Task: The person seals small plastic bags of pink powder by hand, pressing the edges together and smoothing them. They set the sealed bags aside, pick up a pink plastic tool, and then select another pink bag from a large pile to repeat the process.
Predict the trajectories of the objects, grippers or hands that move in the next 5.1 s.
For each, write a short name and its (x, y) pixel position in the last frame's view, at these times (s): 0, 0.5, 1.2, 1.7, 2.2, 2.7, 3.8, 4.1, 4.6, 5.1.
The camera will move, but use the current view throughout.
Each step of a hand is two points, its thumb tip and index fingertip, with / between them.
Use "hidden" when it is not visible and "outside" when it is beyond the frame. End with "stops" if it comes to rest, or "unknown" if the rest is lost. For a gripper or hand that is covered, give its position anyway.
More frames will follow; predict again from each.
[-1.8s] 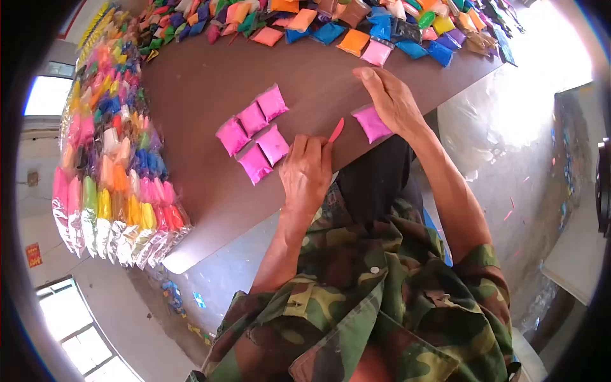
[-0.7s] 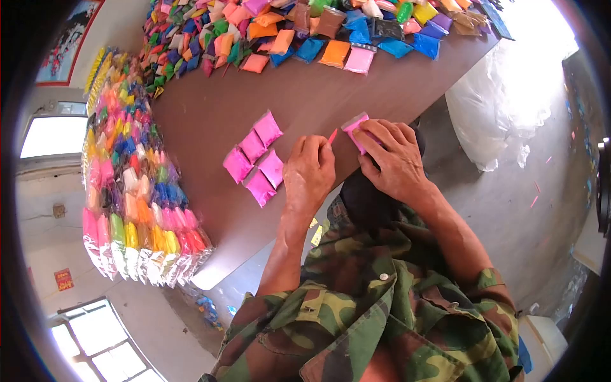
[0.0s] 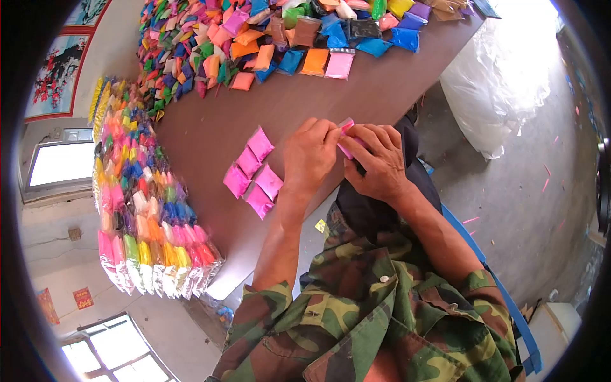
pink plastic tool: (345, 128) (349, 124) (330, 120) (330, 135) (344, 131) (340, 132) (339, 140) stops
left hand: (335, 129)/(330, 131) (340, 120)/(333, 122) (323, 123)/(317, 125) (327, 141)/(322, 143) (336, 133)/(331, 135) (330, 135)/(326, 136) (334, 146)/(329, 149) (328, 141)/(323, 144) (331, 141)/(328, 146) (334, 144)/(330, 149)
right hand: (352, 159)/(343, 138) (351, 157)/(345, 138) (353, 154)/(347, 138) (351, 154)/(349, 142) (351, 153)/(347, 143) (353, 151)/(347, 142) (355, 146)/(351, 136) stops

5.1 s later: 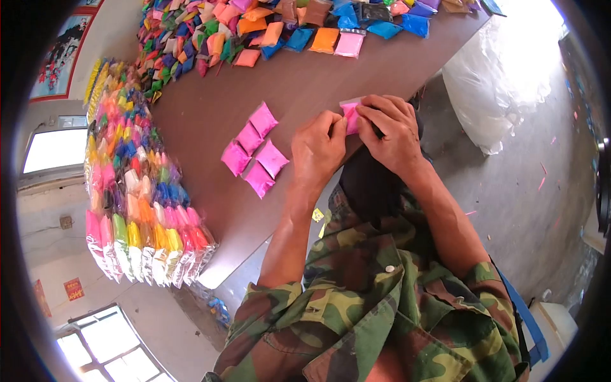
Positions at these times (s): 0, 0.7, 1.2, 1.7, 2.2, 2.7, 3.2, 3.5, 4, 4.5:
pink plastic tool: (348, 114) (331, 118) (328, 111) (336, 107) (333, 115) (329, 124) (318, 124) (333, 119) (324, 109) (327, 111)
left hand: (344, 118)/(338, 124) (327, 123)/(323, 128) (325, 116)/(321, 122) (330, 113)/(323, 116) (331, 124)/(326, 131) (326, 129)/(321, 135) (315, 133)/(313, 138) (333, 127)/(330, 128) (320, 113)/(316, 118) (324, 116)/(319, 121)
right hand: (364, 118)/(363, 110) (353, 123)/(353, 107) (354, 124)/(353, 111) (354, 125)/(353, 109) (353, 125)/(352, 110) (354, 127)/(354, 111) (351, 124)/(353, 110) (358, 118)/(358, 111) (356, 113)/(360, 104) (357, 113)/(360, 108)

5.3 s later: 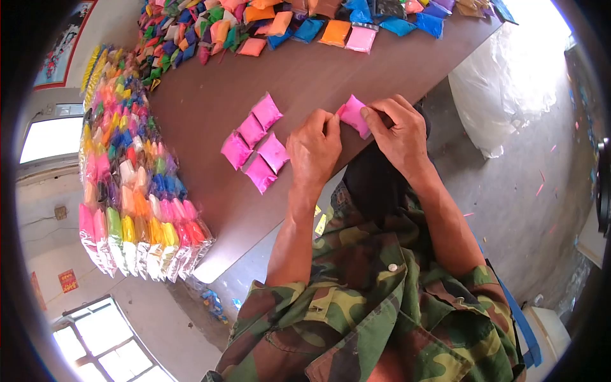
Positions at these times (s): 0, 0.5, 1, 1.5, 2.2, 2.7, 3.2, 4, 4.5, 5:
pink powder bag: (354, 115) (354, 114) (352, 114) (356, 116) (349, 115) (348, 117) (349, 116) (339, 117) stops
pink plastic tool: (340, 111) (337, 114) (348, 112) (341, 109) (338, 121) (330, 111) (329, 113) (326, 134) (319, 137) (325, 135)
left hand: (335, 117)/(328, 122) (334, 123)/(328, 130) (342, 117)/(336, 123) (338, 115)/(333, 119) (334, 125)/(328, 129) (327, 119)/(323, 125) (327, 120)/(321, 127) (324, 142)/(320, 146) (318, 147)/(316, 150) (323, 145)/(319, 146)
right hand: (367, 112)/(371, 108) (367, 111)/(374, 115) (368, 115)/(368, 106) (363, 129)/(367, 115) (364, 121)/(364, 112) (360, 120)/(360, 107) (357, 120)/(362, 109) (343, 149)/(342, 99) (359, 150)/(348, 114) (355, 144)/(344, 113)

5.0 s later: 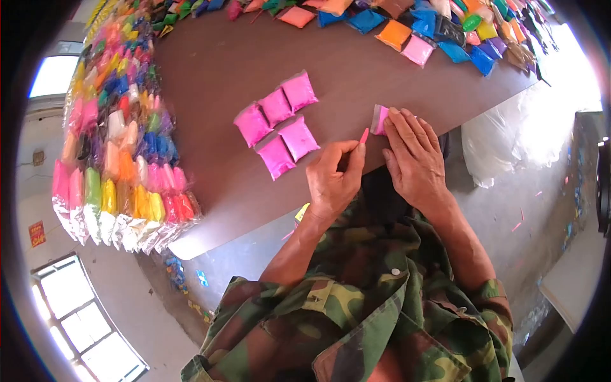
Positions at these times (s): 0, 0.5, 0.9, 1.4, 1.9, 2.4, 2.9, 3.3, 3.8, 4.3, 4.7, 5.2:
pink powder bag: (380, 120) (387, 123) (383, 121) (387, 123) (384, 121) (385, 114) (287, 106) (274, 106) stops
pink plastic tool: (364, 137) (352, 154) (346, 153) (345, 154) (348, 155) (277, 148) (223, 145) (223, 144) stops
left hand: (359, 146)/(354, 146) (348, 161)/(343, 162) (342, 164)/(337, 165) (343, 163)/(337, 165) (345, 162)/(340, 164) (279, 168)/(275, 171) (221, 154)/(223, 155) stops
right hand: (389, 153)/(389, 120) (401, 158)/(400, 128) (396, 150)/(394, 120) (402, 153)/(402, 123) (394, 155)/(397, 122) (392, 121)/(390, 104) (287, 103)/(293, 99) (271, 103)/(277, 95) (272, 103)/(283, 99) outside outside outside

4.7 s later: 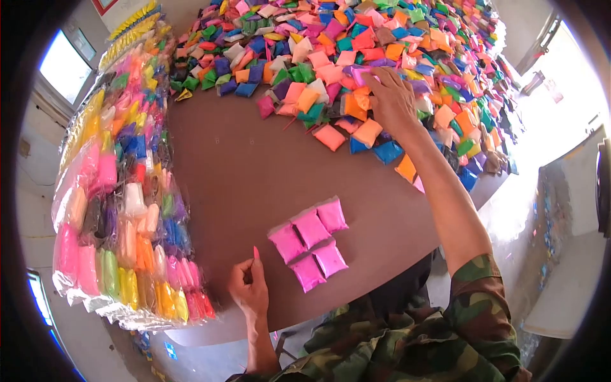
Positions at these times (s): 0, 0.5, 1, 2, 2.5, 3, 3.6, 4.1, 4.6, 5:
pink plastic tool: (256, 253) (257, 252) (256, 252) (249, 247) (252, 248) (250, 246) (252, 247) (250, 247) stops
pink powder bag: (362, 75) (365, 79) (395, 127) (400, 222) (396, 223) (401, 227) stops
left hand: (255, 260)/(254, 262) (255, 260)/(255, 261) (255, 259)/(254, 261) (250, 254)/(248, 257) (253, 254)/(251, 257) (250, 253)/(248, 256) (252, 252)/(249, 254) (254, 250)/(249, 256) (248, 252)/(247, 255) (246, 252)/(245, 254)
right hand: (375, 93)/(364, 76) (378, 93)/(372, 78) (399, 128)/(392, 122) (404, 227)/(397, 216) (399, 229)/(393, 217) (407, 224)/(395, 219) (404, 232)/(396, 217) (408, 224)/(398, 213) (412, 221)/(395, 220) (415, 217)/(400, 221)

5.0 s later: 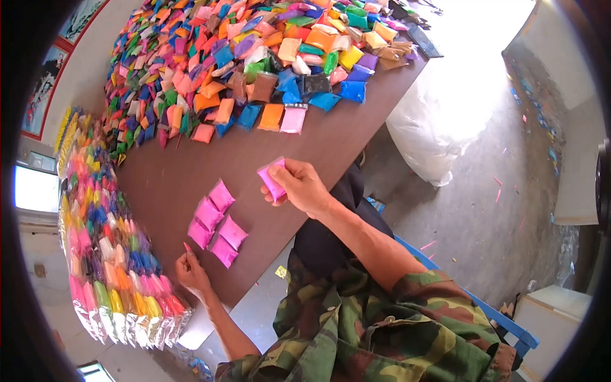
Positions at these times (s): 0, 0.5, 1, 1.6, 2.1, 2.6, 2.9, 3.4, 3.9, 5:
pink powder bag: (273, 179) (275, 173) (275, 175) (273, 180) (280, 196) (311, 201) (309, 210) stops
right hand: (272, 165)/(263, 175) (270, 173)/(265, 171) (271, 168)/(264, 170) (268, 175)/(262, 174) (279, 183)/(267, 189) (317, 186)/(296, 190) (307, 209)/(294, 198) (302, 213)/(290, 205) (305, 209)/(294, 199) (311, 199)/(292, 201)

